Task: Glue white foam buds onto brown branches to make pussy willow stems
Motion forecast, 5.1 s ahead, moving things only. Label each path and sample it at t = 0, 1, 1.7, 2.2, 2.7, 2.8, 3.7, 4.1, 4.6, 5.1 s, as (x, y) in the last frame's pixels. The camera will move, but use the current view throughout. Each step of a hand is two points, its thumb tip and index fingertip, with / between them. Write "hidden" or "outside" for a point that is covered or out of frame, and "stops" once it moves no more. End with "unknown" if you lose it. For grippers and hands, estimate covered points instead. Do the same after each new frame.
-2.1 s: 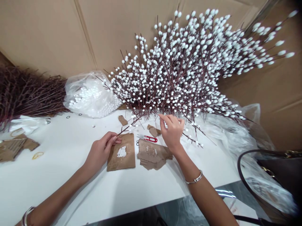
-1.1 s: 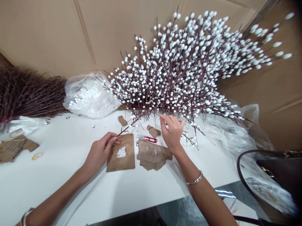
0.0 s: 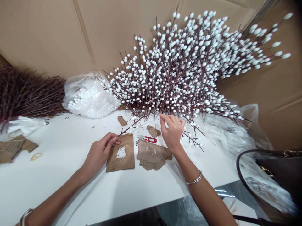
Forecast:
forked brown branch with white buds: (129, 127) (130, 127) (121, 125) (115, 122) (102, 110) (99, 110) (97, 69) (116, 73) (112, 68) (114, 70)
small brown sprig with white buds: (191, 139) (194, 136) (173, 139) stops
white foam bud: hidden hidden hidden hidden hidden hidden hidden hidden (88, 60) (100, 56)
left hand: (116, 138)/(118, 140) (117, 138)/(118, 140) (115, 134)/(116, 136) (113, 134)/(114, 135) (100, 131)/(105, 130) (99, 131)/(104, 129) (79, 96)/(82, 95) (90, 97)/(87, 93) (85, 59)/(88, 59) (99, 56)/(98, 55)
right hand: (162, 118)/(159, 116) (166, 117)/(162, 114) (141, 133)/(137, 132) (129, 123)/(127, 117) (98, 101)/(103, 99) (95, 97)/(100, 96) (97, 72)/(98, 76) (114, 67)/(115, 69) (109, 62)/(110, 67) (110, 63)/(112, 66)

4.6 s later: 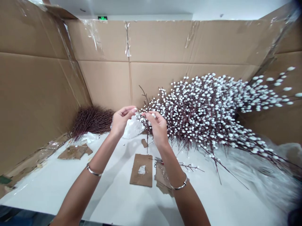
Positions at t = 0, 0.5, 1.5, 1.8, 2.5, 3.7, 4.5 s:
forked brown branch with white buds: (147, 116) (148, 116) (148, 117) (148, 117) (149, 116) (159, 115) (156, 117)
white foam bud: (135, 109) (143, 111) (144, 112) (144, 112) (144, 113) hidden hidden
left hand: (135, 110)/(135, 108) (143, 112)/(142, 110) (144, 112)/(144, 110) (144, 113)/(143, 110) (142, 110)/(144, 108) (153, 126)/(151, 126) (125, 126)/(125, 125)
right hand: (147, 114)/(146, 114) (147, 114)/(147, 114) (147, 115)/(148, 116) (147, 115)/(147, 116) (148, 113)/(148, 114) (167, 109)/(162, 107) (156, 110)/(152, 111)

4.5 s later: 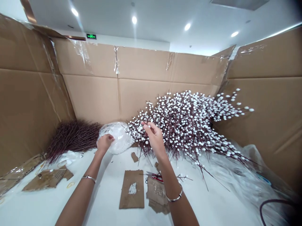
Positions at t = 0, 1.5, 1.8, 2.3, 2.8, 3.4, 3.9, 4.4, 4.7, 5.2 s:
forked brown branch with white buds: (145, 131) (139, 134) (139, 134) (139, 134) (139, 134) (141, 134) (141, 133) (139, 134) (138, 135) (134, 138)
white foam bud: hidden hidden hidden hidden hidden hidden hidden hidden (116, 127) (129, 124)
left hand: (113, 139)/(114, 139) (133, 126)/(133, 124) (133, 126)/(132, 124) (133, 127)/(133, 125) (135, 127)/(133, 125) (122, 123)/(123, 124) (117, 140)/(115, 137) (115, 140)/(115, 138) (119, 126)/(117, 127) (131, 127)/(129, 125)
right hand: (145, 125)/(141, 125) (138, 128)/(134, 131) (137, 128)/(134, 130) (138, 128)/(134, 131) (139, 127)/(135, 131) (144, 125)/(136, 131) (141, 125)/(137, 129) (141, 126)/(136, 127) (139, 126)/(134, 129) (132, 130)/(128, 134)

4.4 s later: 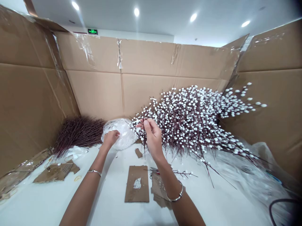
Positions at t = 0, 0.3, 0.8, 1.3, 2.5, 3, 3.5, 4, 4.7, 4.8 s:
forked brown branch with white buds: (144, 130) (143, 131) (139, 134) (141, 135) (141, 137) (143, 135) (142, 132) stops
white foam bud: hidden (120, 123) (134, 120) (135, 121) (134, 123) hidden hidden hidden hidden hidden
white foam bud: hidden hidden hidden hidden hidden hidden hidden (129, 119) (136, 123) (137, 123)
left hand: (119, 136)/(119, 135) (122, 123)/(121, 123) (135, 123)/(134, 121) (135, 121)/(135, 120) (135, 123)/(134, 122) (126, 121)/(127, 121) (117, 136)/(118, 135) (130, 120)/(130, 117) (138, 125)/(135, 122) (138, 125)/(135, 123)
right hand: (146, 122)/(141, 123) (144, 122)/(139, 124) (137, 126)/(133, 130) (139, 127)/(136, 130) (138, 127)/(137, 132) (140, 125)/(136, 129) (140, 126)/(137, 130) (141, 126)/(138, 130) (143, 126)/(142, 131) (143, 126)/(142, 131)

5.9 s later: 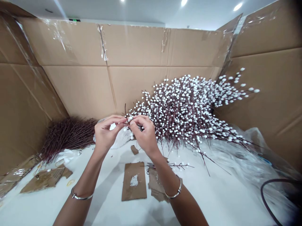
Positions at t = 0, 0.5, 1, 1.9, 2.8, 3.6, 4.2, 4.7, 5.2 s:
forked brown branch with white buds: (133, 128) (134, 127) (138, 133) (141, 139) (137, 138) stops
left hand: (126, 123)/(127, 121) (126, 121)/(125, 121) (121, 119)/(122, 119) (111, 135)/(111, 135) (128, 121)/(130, 120) stops
right hand: (132, 122)/(130, 127) (135, 120)/(132, 121) (132, 119)/(129, 118) (134, 119)/(130, 122) (131, 121)/(130, 126) stops

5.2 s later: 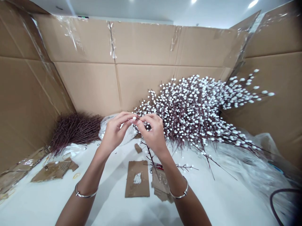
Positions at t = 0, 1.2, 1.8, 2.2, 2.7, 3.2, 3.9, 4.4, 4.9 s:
forked brown branch with white buds: (144, 138) (139, 136) (140, 135) (141, 135) (142, 131) (140, 127) (138, 131) (133, 132) (134, 132)
white foam bud: hidden hidden hidden hidden hidden hidden (115, 118) (130, 117) (131, 116)
left hand: (134, 120)/(139, 118) (134, 119)/(137, 117) (143, 127)/(140, 123) (141, 124)/(140, 124) (139, 127)/(140, 126) (113, 132)/(114, 132) (117, 117)/(115, 119) (129, 114)/(131, 117) (129, 115)/(130, 115)
right hand: (139, 121)/(138, 126) (138, 119)/(133, 124) (140, 118)/(138, 119) (140, 120)/(137, 115) (138, 119)/(137, 119) (133, 123)/(131, 124) (136, 119)/(137, 123) (131, 123)/(130, 123) (133, 120)/(132, 124)

